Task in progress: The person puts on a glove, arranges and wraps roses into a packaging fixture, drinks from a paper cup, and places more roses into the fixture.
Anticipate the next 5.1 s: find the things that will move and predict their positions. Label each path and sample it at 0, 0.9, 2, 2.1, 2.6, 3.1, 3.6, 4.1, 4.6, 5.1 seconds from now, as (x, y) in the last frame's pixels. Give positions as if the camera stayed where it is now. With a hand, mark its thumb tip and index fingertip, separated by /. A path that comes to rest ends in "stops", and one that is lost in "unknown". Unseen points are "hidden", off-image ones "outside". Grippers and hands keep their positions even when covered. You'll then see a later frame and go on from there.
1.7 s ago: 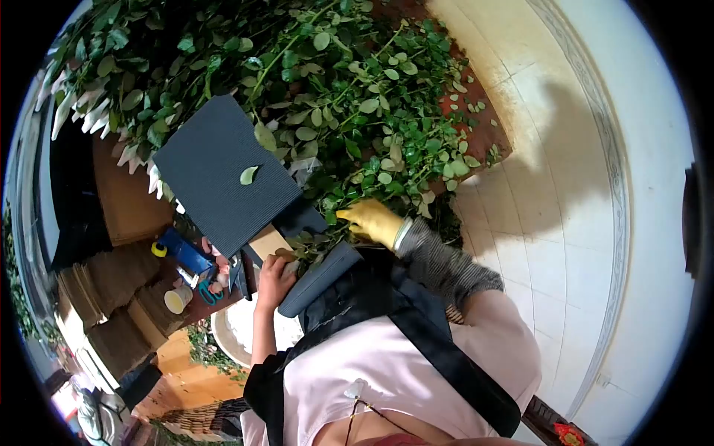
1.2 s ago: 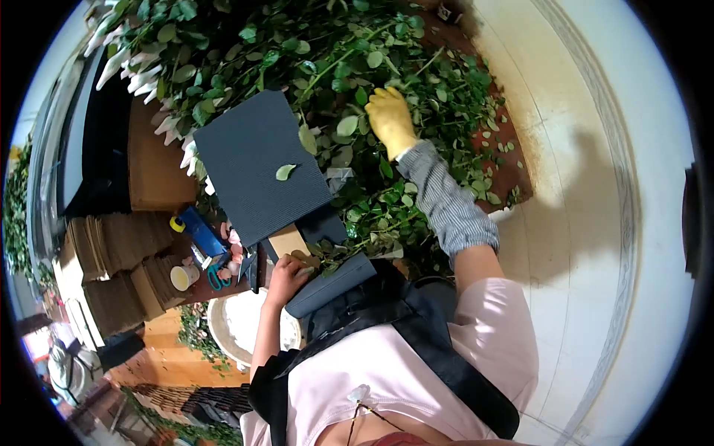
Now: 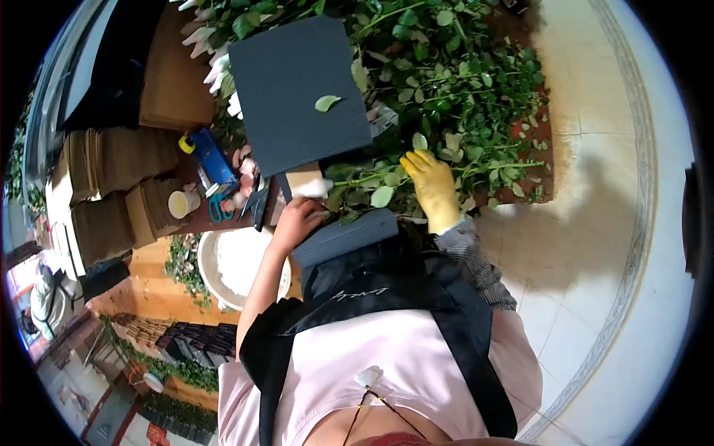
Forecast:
pink rose with leafy stem: (390, 178) (403, 189) (398, 176) (394, 180) (368, 191) (370, 191) (403, 178) hidden hidden hidden
white foam net sleeve: (312, 188) (315, 201) (234, 242) hidden hidden hidden hidden hidden hidden hidden
left hand: (321, 217)/(318, 209) (313, 213)/(309, 198) (247, 239)/(233, 235) (250, 257)/(218, 242) (329, 220)/(310, 196) (332, 223)/(312, 193) (340, 212)/(318, 177) (320, 218)/(317, 208) stops
right hand: (414, 172)/(404, 159) (416, 182)/(413, 179) (431, 180)/(433, 174) (430, 182)/(429, 175) (410, 188)/(403, 181) (426, 179)/(422, 175) (457, 172)/(453, 162) (512, 226)/(519, 222) (436, 74)/(436, 70) (473, 70)/(470, 65)

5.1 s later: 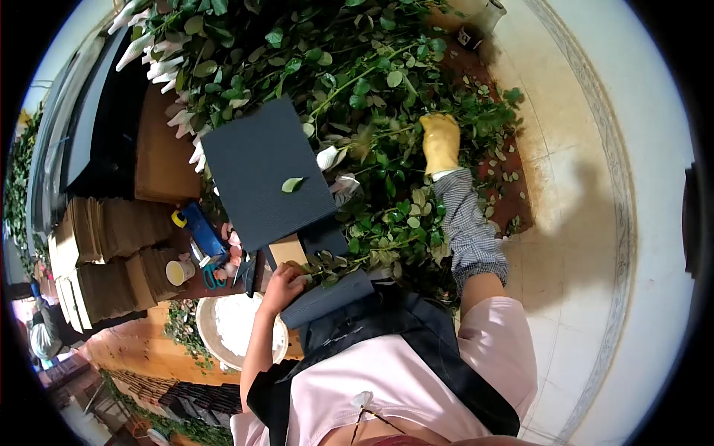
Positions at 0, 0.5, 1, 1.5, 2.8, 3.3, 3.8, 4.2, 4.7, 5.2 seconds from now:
pink rose with leafy stem: (402, 132) (393, 151) (393, 163) (394, 180) (372, 241) (375, 244) (365, 248) (365, 248) (365, 248) hidden
pink rose with leafy stem: hidden hidden hidden hidden hidden hidden (394, 130) (448, 99) (351, 232) (355, 235)
pink rose with leafy stem: hidden hidden hidden hidden hidden hidden hidden (424, 125) (403, 149) (403, 149)
white foam net sleeve: (329, 157) (333, 167) (336, 178) (341, 191) (296, 259) hidden hidden hidden hidden hidden
right hand: (427, 125)/(424, 120) (391, 146)/(388, 131) (299, 224)/(284, 197) (360, 157)/(359, 142) (400, 232)/(397, 229) (396, 249)/(400, 239) (398, 137)/(398, 131) (472, 121)/(470, 109) (371, 228)/(373, 231) (379, 234)/(372, 227)

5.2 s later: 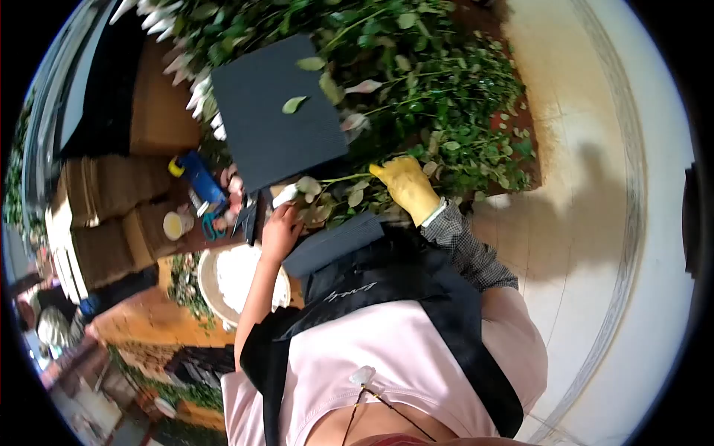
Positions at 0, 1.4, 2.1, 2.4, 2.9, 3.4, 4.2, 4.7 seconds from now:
pink rose with leafy stem: hidden (444, 112) (364, 184) (371, 186) (371, 186) (371, 186) (371, 186) hidden
pink rose with leafy stem: hidden hidden (355, 27) (355, 27) (355, 27) (350, 23) (368, 164) (358, 167)
white foam net sleeve: hidden (366, 158) (293, 200) hidden hidden hidden hidden hidden
right hand: (388, 176)/(380, 168) (498, 68)/(496, 60) (387, 175)/(385, 170) (405, 127)/(398, 111) (419, 62)/(420, 49) (362, 14)/(355, 9) (424, 158)/(414, 151) (425, 162)/(417, 154)

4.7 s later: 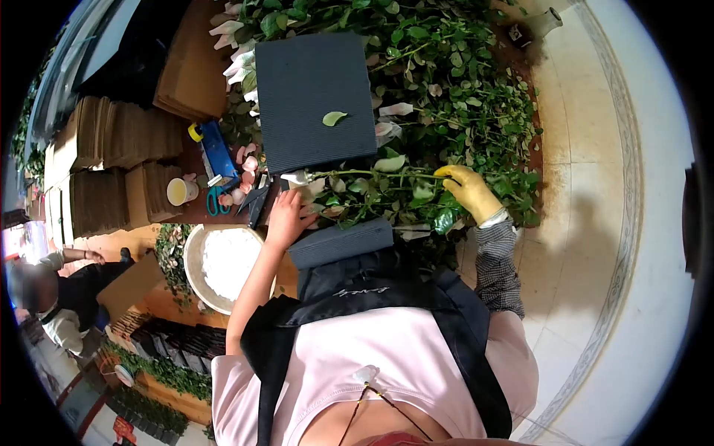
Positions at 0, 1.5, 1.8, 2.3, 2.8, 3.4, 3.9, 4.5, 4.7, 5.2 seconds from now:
pink rose with leafy stem: (379, 173) (377, 175) (377, 175) (381, 180) (392, 182) stops
pink rose with leafy stem: hidden hidden hidden hidden hidden (385, 44) (470, 97) (461, 92) (468, 106) (439, 119)
right hand: (445, 181)/(439, 172) (470, 139)/(453, 129) (402, 181)/(402, 165) (413, 184)/(411, 178) (402, 192)/(402, 187) (396, 53)/(394, 49) (493, 102)/(486, 88) (508, 113)/(507, 101) (492, 110)/(488, 103) (472, 135)/(469, 125)

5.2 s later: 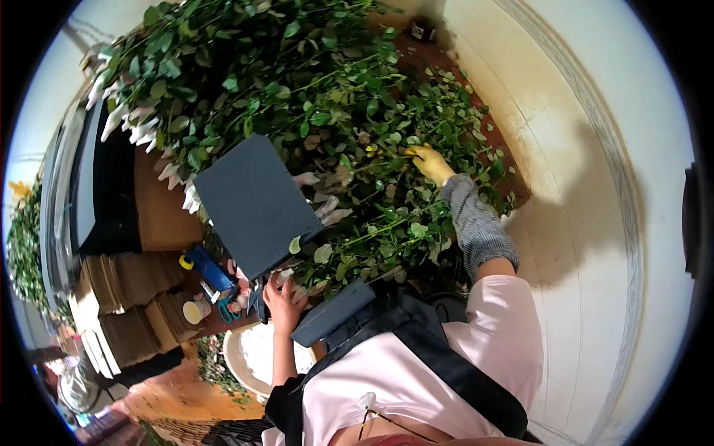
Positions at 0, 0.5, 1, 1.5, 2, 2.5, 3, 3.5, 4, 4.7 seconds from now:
pink rose with leafy stem: hidden (274, 106) (330, 111) (320, 246) (308, 262) (296, 264) (296, 264) (296, 264) (296, 264) hidden
white foam net sleeve: hidden hidden hidden (262, 269) (252, 288) (240, 295) stops
left hand: (302, 298)/(287, 279) (303, 298)/(290, 279) (304, 297)/(288, 278) (305, 295)/(287, 280) (304, 293)/(288, 277) (295, 301)/(281, 285) (297, 309)/(292, 310) (303, 307)/(303, 313) (305, 308)/(307, 313) (284, 303)/(280, 310)
right hand: (413, 159)/(407, 152) (310, 130)/(299, 108) (403, 96)/(393, 87) (403, 222)/(384, 221) (404, 221)/(386, 213) (389, 225)/(380, 202) (311, 300)/(317, 291) (308, 298)/(311, 293) (311, 298)/(309, 294) (303, 291)/(306, 282)

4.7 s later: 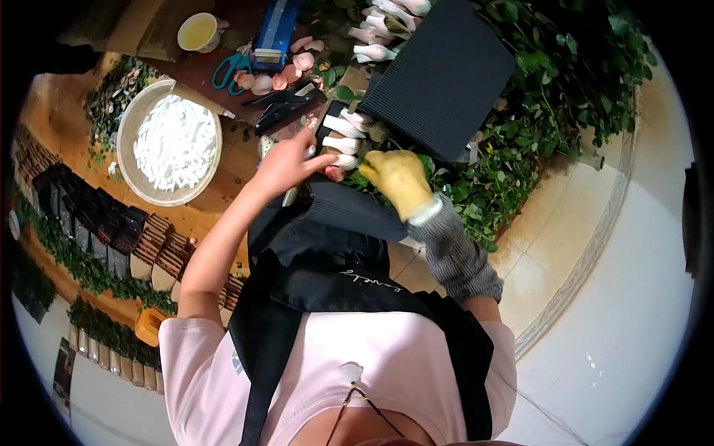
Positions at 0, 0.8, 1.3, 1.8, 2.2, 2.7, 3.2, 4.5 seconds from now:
white foam net sleeve: (341, 145) (343, 146) (310, 123) hidden hidden hidden hidden hidden
white foam net sleeve: (343, 127) (343, 127) (343, 127) (299, 103) hidden hidden hidden hidden
white foam net sleeve: (356, 119) (356, 119) (356, 119) (356, 119) (370, 129) hidden hidden hidden
left hand: (329, 156)/(307, 151) (340, 143)/(318, 141) (325, 126)/(308, 124) (289, 101)/(288, 99) (354, 134)/(347, 129) (138, 160)/(129, 156) (319, 151)/(322, 148) (352, 192)/(343, 183)
right hand: (359, 168)/(366, 162) (365, 155)/(372, 152) (378, 153)/(383, 147) (378, 145)/(384, 147) (382, 142)/(389, 146) (383, 150)/(385, 140) (376, 167)/(376, 150) (355, 150)/(366, 150)

